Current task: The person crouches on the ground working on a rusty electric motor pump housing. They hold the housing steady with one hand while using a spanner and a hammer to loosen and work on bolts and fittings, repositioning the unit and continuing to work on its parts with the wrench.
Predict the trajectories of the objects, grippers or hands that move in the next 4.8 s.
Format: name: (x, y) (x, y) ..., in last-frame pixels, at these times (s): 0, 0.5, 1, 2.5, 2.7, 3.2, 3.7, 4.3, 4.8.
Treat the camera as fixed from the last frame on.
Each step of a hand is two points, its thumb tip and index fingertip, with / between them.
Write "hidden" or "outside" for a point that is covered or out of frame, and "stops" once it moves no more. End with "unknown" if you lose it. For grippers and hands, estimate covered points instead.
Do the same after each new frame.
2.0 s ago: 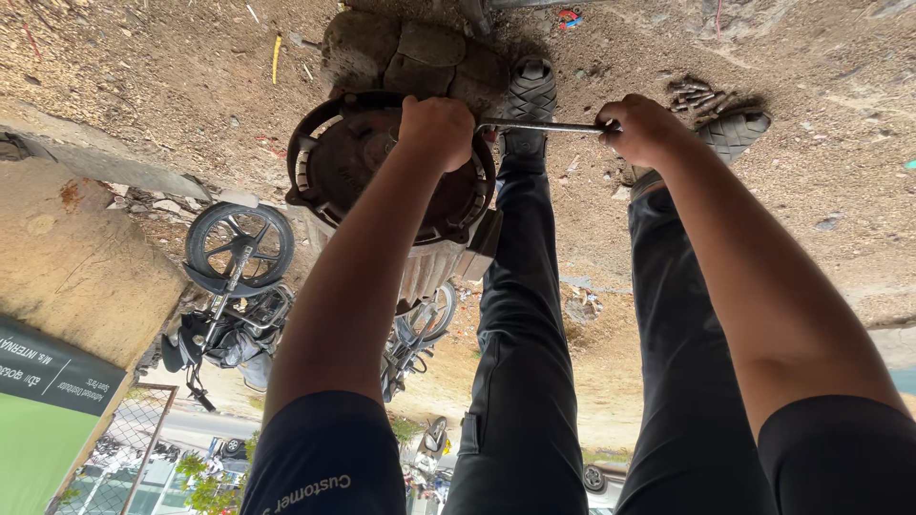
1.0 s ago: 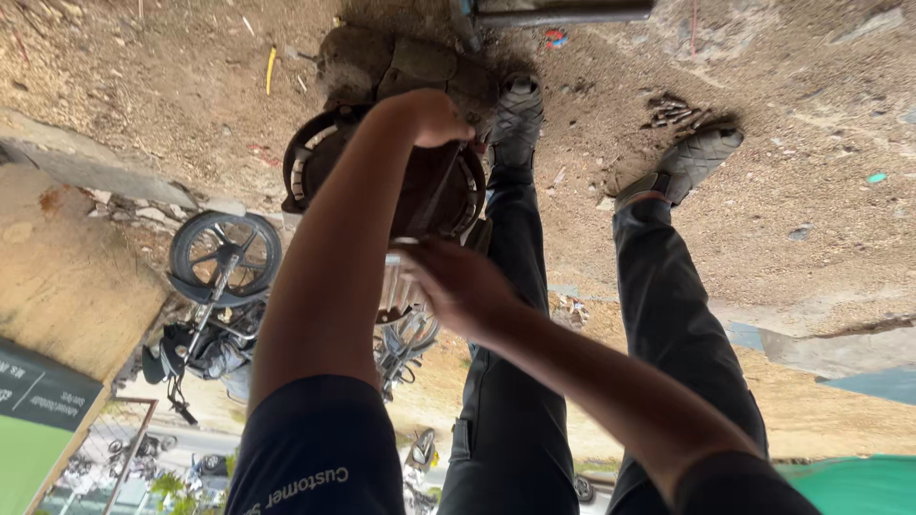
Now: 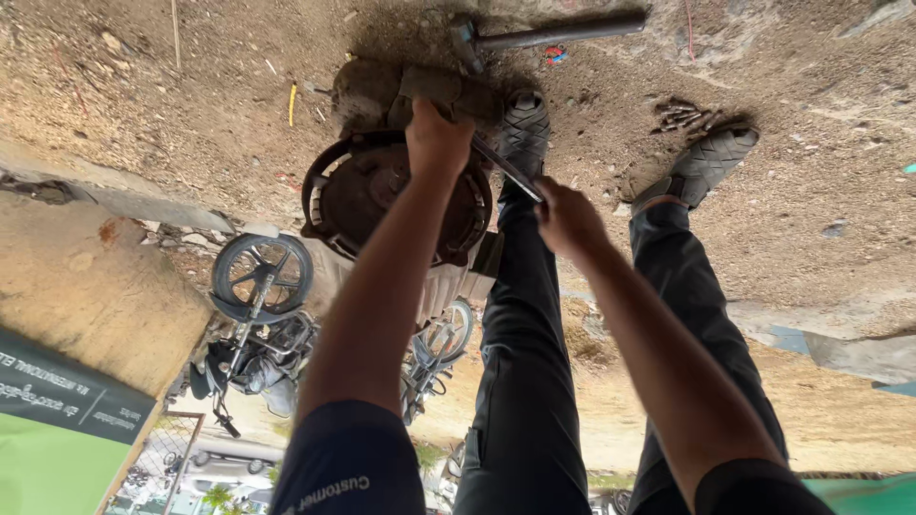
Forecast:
silver double-ended ring spanner: (504, 167) (536, 158) (519, 137) (430, 194) (428, 189) (454, 179) (566, 178) stops
left hand: (465, 119)/(431, 105) (474, 172)/(475, 160) (460, 159)/(462, 159) (459, 168)/(456, 148) (455, 169)/(452, 158) (465, 113)/(451, 96) (470, 156)/(455, 164) (455, 165)/(457, 158) (466, 161)/(450, 154)
right hand: (533, 207)/(535, 176) (583, 174)/(583, 168) (559, 127)/(559, 114) (374, 274)/(370, 255) (356, 260)/(361, 245) (448, 249)/(443, 226) (583, 235)/(590, 217) (589, 235)/(590, 191) (597, 239)/(590, 205)

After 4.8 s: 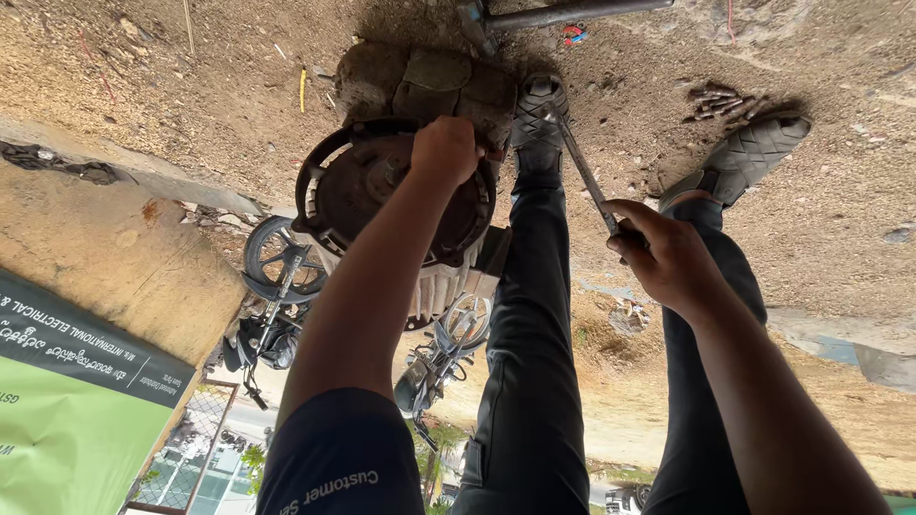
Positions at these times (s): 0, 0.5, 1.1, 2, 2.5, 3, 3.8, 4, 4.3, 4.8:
silver double-ended ring spanner: (584, 172) (587, 167) (583, 173) (591, 164) (573, 168) (910, 212) (628, 145) (556, 106) (519, 111) (535, 97)
left hand: (480, 151)/(463, 142) (476, 145)/(463, 142) (475, 151)/(461, 146) (471, 150)/(468, 142) (479, 142)/(466, 131) (494, 124)/(491, 114) (428, 215)/(408, 213) (435, 219)/(421, 223) (424, 224)/(412, 231) (427, 225)/(414, 230)
right hand: (613, 241)/(606, 203) (609, 241)/(603, 207) (604, 246)/(600, 204) (608, 239)/(610, 192) (611, 270)/(604, 203) (714, 287)/(699, 264) (568, 143)/(560, 142) (498, 116)/(504, 117) (459, 120)/(468, 114) (477, 101)/(488, 100)

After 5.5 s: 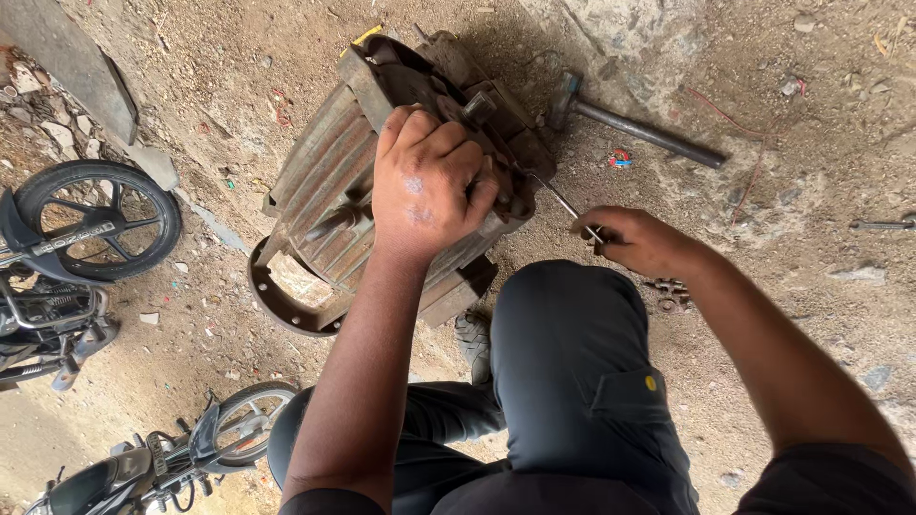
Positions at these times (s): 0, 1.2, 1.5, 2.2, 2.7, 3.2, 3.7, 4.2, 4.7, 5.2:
silver double-ended ring spanner: (567, 207) (499, 95) (609, 151) (562, 174) (572, 177) (564, 164) (568, 185) (558, 202) (566, 212) (510, 99)
left hand: (487, 173)/(472, 168) (447, 126)/(427, 95) (452, 131)/(432, 102) (450, 134)/(434, 111) (452, 134)/(435, 115) (450, 133)/(433, 114) (453, 133)/(437, 114) stops
right hand: (599, 249)/(573, 227) (504, 90)/(509, 62) (638, 167)/(609, 162) (532, 161)/(537, 152) (540, 157)/(545, 173) (520, 141)/(532, 148) (531, 148)/(540, 166) (539, 189)/(546, 190) (589, 261)/(573, 252) (487, 90)/(502, 69)

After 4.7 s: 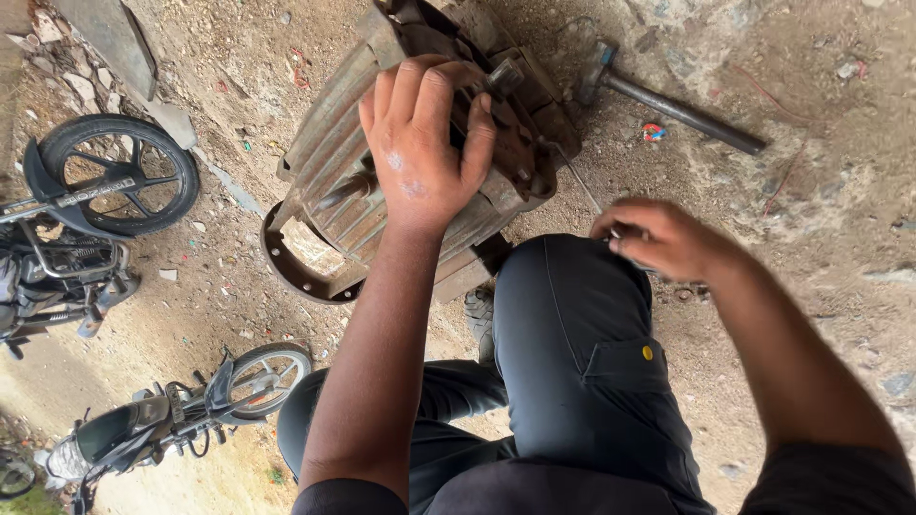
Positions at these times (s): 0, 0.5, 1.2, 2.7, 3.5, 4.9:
silver double-ended ring spanner: (588, 192) (540, 67) (537, 60) (558, 81) (531, 65) (592, 165)
right hand: (609, 244)/(592, 235) (516, 57)/(534, 34) (515, 27)/(537, 19) (566, 101)/(543, 80) (538, 74)/(520, 51) (586, 160)/(593, 155)

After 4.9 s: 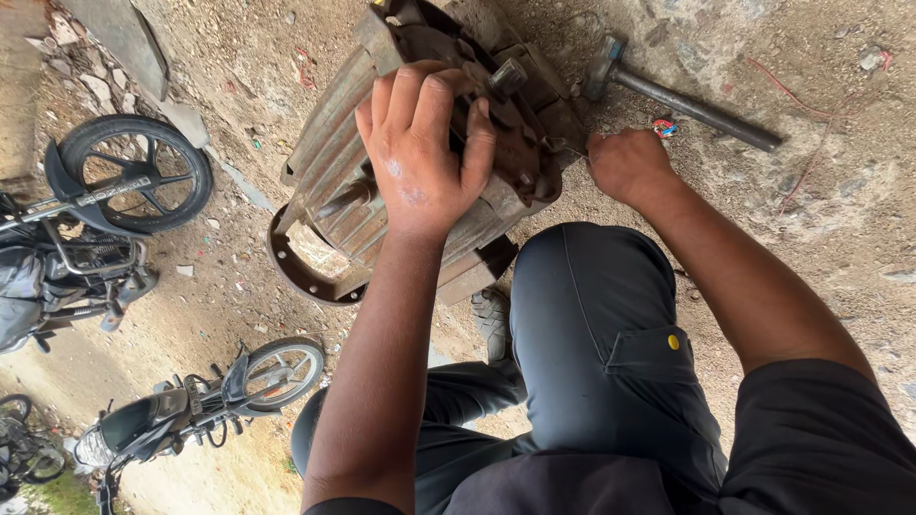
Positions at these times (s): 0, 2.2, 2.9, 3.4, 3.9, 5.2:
silver double-ended ring spanner: (601, 162) hidden (672, 128) (632, 142) (614, 167) (601, 199)

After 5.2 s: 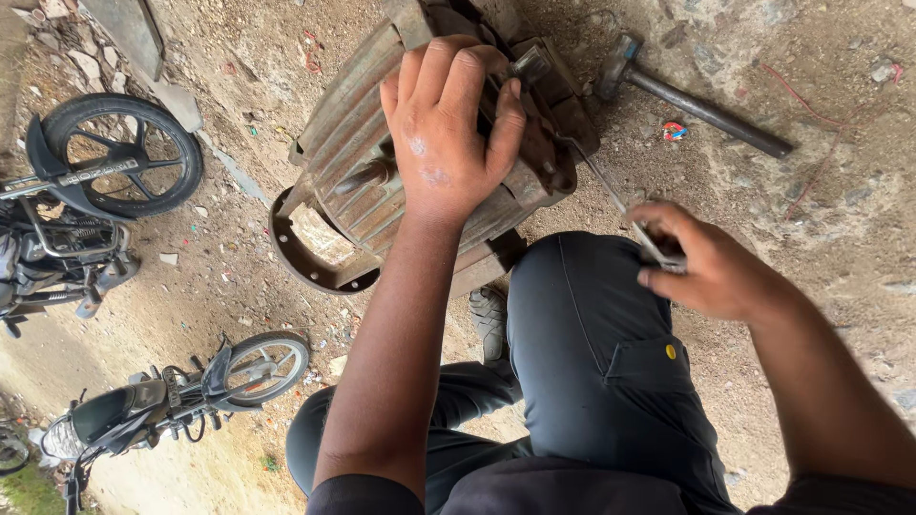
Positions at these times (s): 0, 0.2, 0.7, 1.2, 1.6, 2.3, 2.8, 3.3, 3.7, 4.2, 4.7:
silver double-ended ring spanner: (613, 197) (565, 122) (535, 67) (534, 70) (568, 128) (539, 116) (579, 85) (676, 163) (643, 175) (646, 160) (653, 151)
right hand: (644, 264)/(631, 219) (576, 169)/(569, 154) (544, 105)/(548, 63) (556, 109)/(557, 84) (567, 148)/(567, 122) (565, 143)/(566, 121) (581, 118)/(587, 95) (670, 177)/(642, 145) (636, 207)/(635, 156) (623, 199)/(631, 145) (660, 169)/(645, 143)

